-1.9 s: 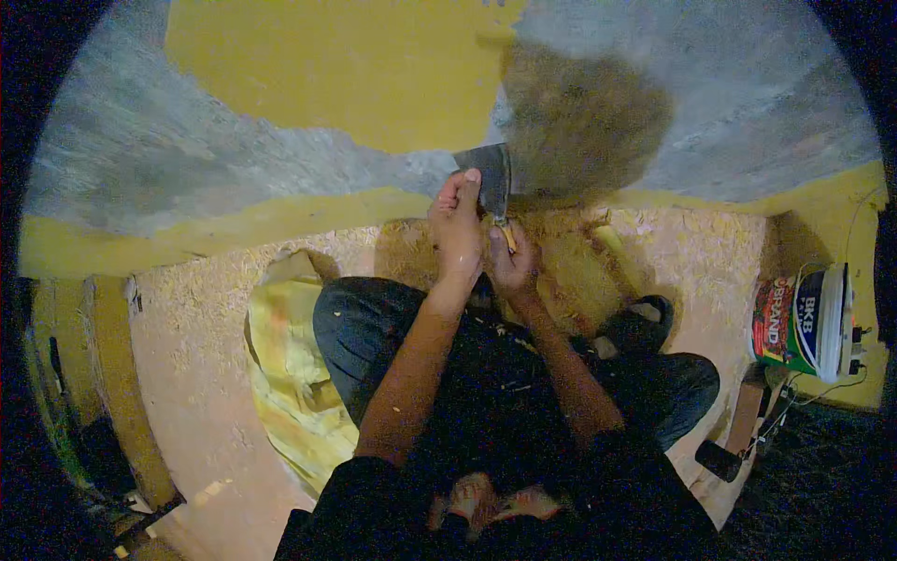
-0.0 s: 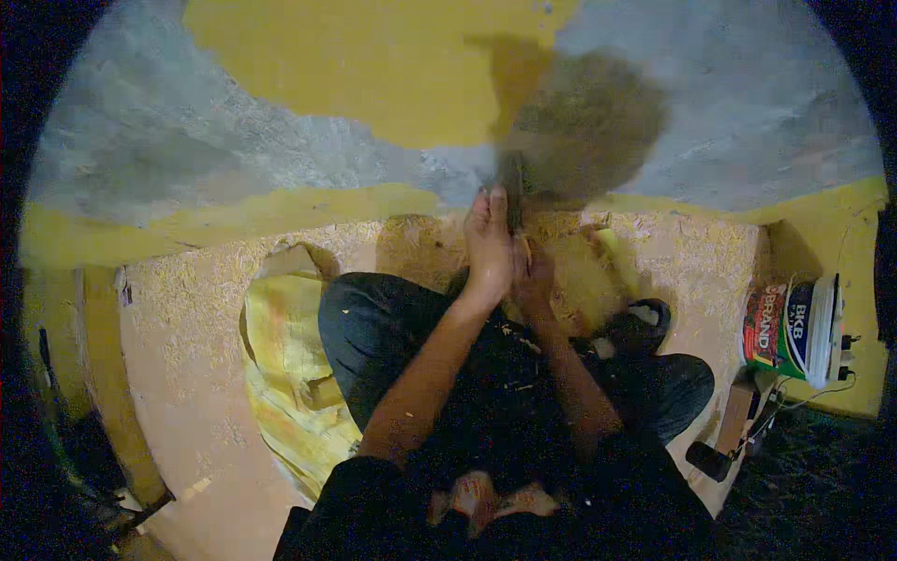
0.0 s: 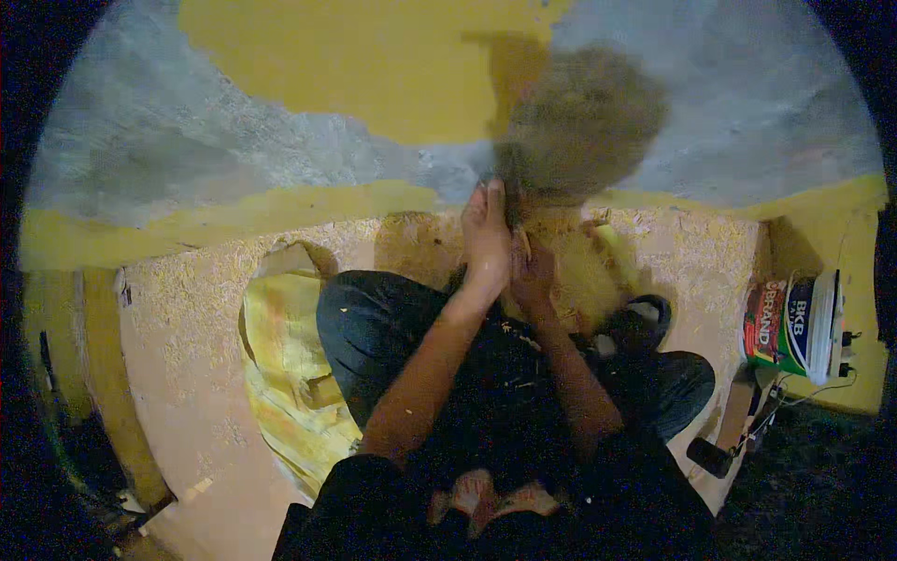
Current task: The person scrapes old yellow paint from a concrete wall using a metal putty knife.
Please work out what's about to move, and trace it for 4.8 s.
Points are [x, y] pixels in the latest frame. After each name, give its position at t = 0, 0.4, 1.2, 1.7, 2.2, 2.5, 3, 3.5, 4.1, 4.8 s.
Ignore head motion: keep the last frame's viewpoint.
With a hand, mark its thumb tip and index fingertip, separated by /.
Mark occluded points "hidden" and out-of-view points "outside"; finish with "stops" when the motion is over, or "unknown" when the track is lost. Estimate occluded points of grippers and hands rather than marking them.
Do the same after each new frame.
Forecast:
metal putty knife with yellow handle: [510, 199] [503, 189] [493, 196] [465, 197] [492, 199] [488, 187] [494, 181] [474, 193] [473, 182] [459, 191]
left hand: [504, 189]/[503, 188] [488, 172]/[497, 168] [475, 176]/[487, 177] [452, 175]/[467, 183] [485, 189]/[499, 201] [473, 166]/[482, 167] [471, 165]/[491, 168] [455, 176]/[472, 183] [448, 160]/[468, 164] [440, 176]/[462, 178]
right hand: [515, 242]/[516, 239] [508, 233]/[510, 228] [495, 244]/[492, 234] [472, 235]/[470, 217] [498, 245]/[492, 231] [496, 234]/[495, 222] [503, 230]/[501, 211] [489, 243]/[487, 224] [486, 222]/[483, 208] [460, 247]/[462, 227]

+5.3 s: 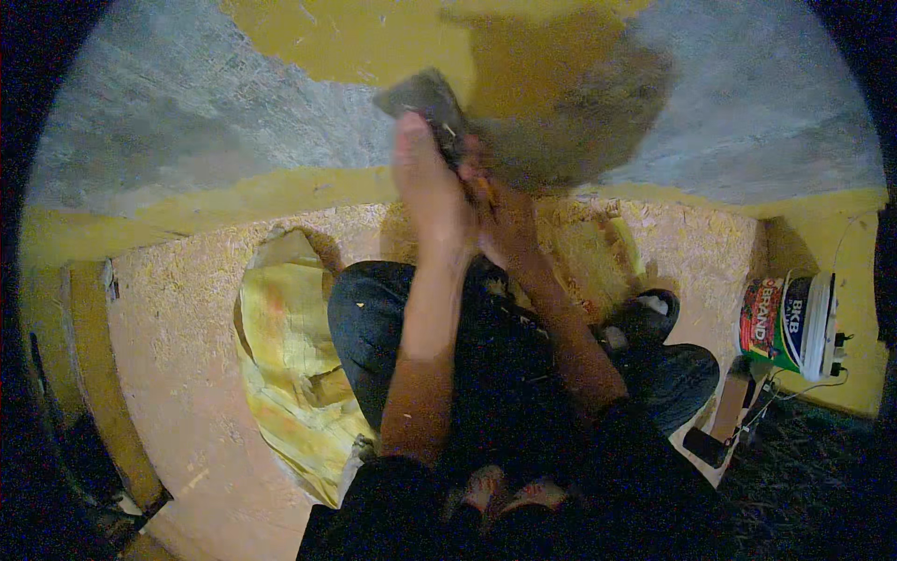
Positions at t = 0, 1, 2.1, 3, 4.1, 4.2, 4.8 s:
metal putty knife with yellow handle: [444, 135] [487, 169] [476, 142] [495, 167] [488, 172] [494, 170] [441, 147]
left hand: [412, 124]/[444, 125] [473, 154]/[494, 153] [457, 124]/[468, 131] [482, 156]/[486, 159] [480, 168]/[488, 178] [471, 164]/[491, 169] [421, 139]/[452, 146]
right hand: [469, 180]/[466, 176] [470, 226]/[477, 207] [461, 223]/[468, 204] [476, 248]/[481, 223] [482, 239]/[499, 203] [482, 245]/[488, 217] [463, 208]/[459, 167]

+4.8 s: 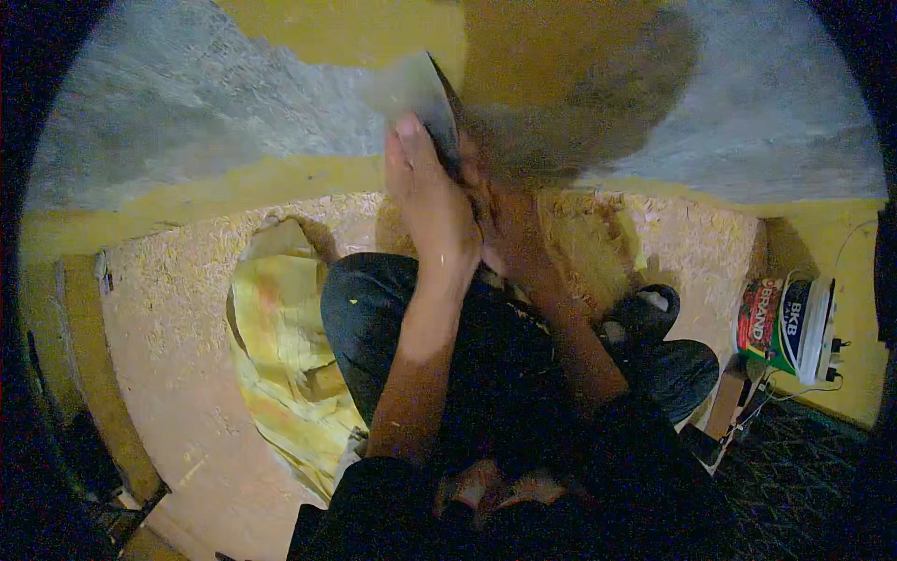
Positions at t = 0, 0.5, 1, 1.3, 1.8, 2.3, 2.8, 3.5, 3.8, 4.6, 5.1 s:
metal putty knife with yellow handle: [439, 132] [501, 152] [520, 159] [506, 149] [504, 148] [499, 160] [495, 152] [486, 156] [499, 158] [501, 149] [476, 126]
left hand: [417, 124]/[451, 131] [480, 144]/[496, 149] [513, 163]/[510, 158] [494, 142]/[497, 144] [488, 143]/[503, 149] [480, 152]/[497, 167] [470, 150]/[493, 163] [467, 143]/[490, 163] [481, 144]/[505, 164] [482, 140]/[500, 160] [456, 113]/[477, 128]
right hand: [463, 197]/[458, 153] [485, 224]/[501, 192] [495, 239]/[514, 201] [492, 218]/[505, 192] [504, 237]/[506, 197] [487, 228]/[503, 195] [491, 228]/[507, 192] [476, 228]/[489, 191] [485, 225]/[502, 190] [490, 228]/[498, 203] [484, 188]/[490, 151]

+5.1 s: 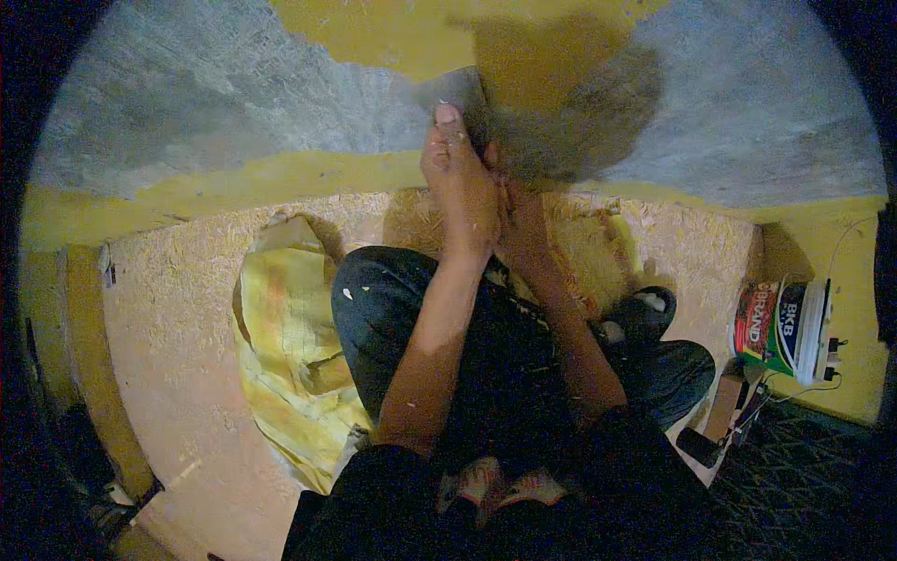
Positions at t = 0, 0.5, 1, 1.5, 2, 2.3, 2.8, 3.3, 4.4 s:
metal putty knife with yellow handle: [472, 129] [536, 159] [538, 160] [538, 135] [539, 166] [540, 165] [531, 136] [566, 161] [612, 175]
left hand: [455, 115]/[474, 130] [535, 157]/[536, 154] [532, 149]/[541, 158] [541, 112]/[546, 121] [540, 156]/[538, 171] [538, 152]/[544, 172] [525, 121]/[537, 143] [560, 139]/[565, 164] [586, 146]/[599, 165]
right hand: [479, 188]/[485, 154] [530, 218]/[540, 189] [526, 215]/[529, 191] [530, 199]/[544, 168] [528, 220]/[534, 204] [530, 218]/[535, 198] [531, 194]/[529, 171] [574, 209]/[566, 196] [620, 220]/[608, 208]

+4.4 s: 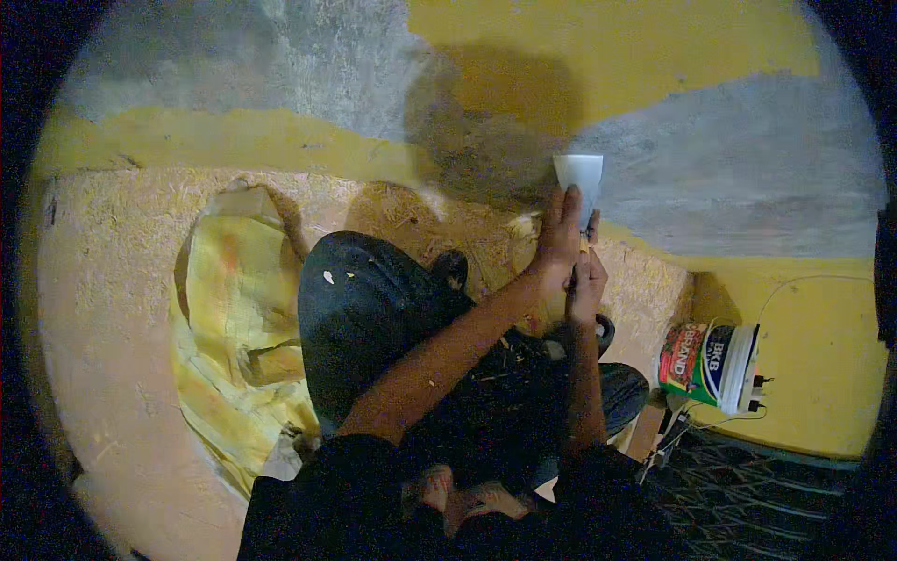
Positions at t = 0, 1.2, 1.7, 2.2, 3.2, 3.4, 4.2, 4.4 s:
metal putty knife with yellow handle: [584, 210] [591, 181] [578, 194] [552, 189] [545, 203] [549, 199] [540, 196] [524, 177]
left hand: [570, 181]/[576, 200] [576, 164]/[586, 170] [559, 179]/[574, 191] [542, 158]/[557, 190] [538, 174]/[558, 189] [536, 169]/[550, 174] [527, 156]/[537, 179] [510, 145]/[524, 171]
right hand: [584, 251]/[572, 239] [589, 236]/[587, 231] [579, 252]/[581, 240] [561, 238]/[556, 226] [546, 253]/[553, 242] [549, 241]/[550, 239] [544, 236]/[534, 227] [525, 229]/[520, 225]

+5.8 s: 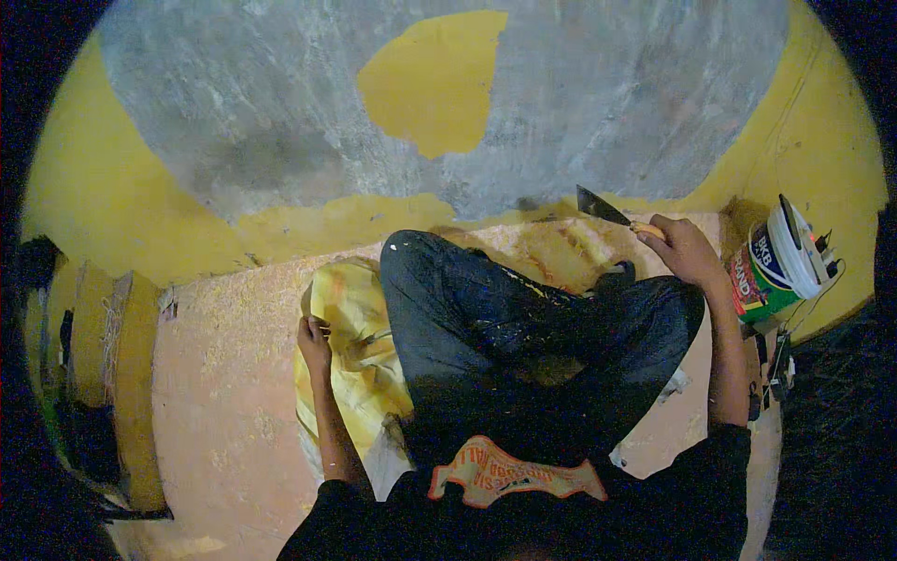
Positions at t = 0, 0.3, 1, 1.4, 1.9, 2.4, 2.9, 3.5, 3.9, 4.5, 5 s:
metal putty knife with yellow handle: [617, 217] [631, 218] [593, 44] [562, 28] [565, 33] [564, 41] [520, 38] [548, 44] [543, 56] [509, 65] [556, 62]
left hand: [311, 316]/[319, 324] [314, 294]/[317, 293] [574, 43]/[596, 35] [547, 26]/[572, 30] [547, 28]/[573, 33] [549, 36]/[574, 46] [519, 35]/[547, 46] [540, 41]/[569, 50] [534, 57]/[562, 68] [498, 62]/[526, 72] [541, 65]/[566, 71]
right hand: [646, 234]/[658, 233] [662, 239]/[673, 234] [627, 56]/[638, 60] [597, 42]/[604, 41] [607, 50]/[612, 51] [592, 57]/[599, 61] [568, 59]/[574, 54] [586, 60]/[598, 69] [578, 73]/[592, 79] [554, 92]/[557, 86] [584, 90]/[597, 95]

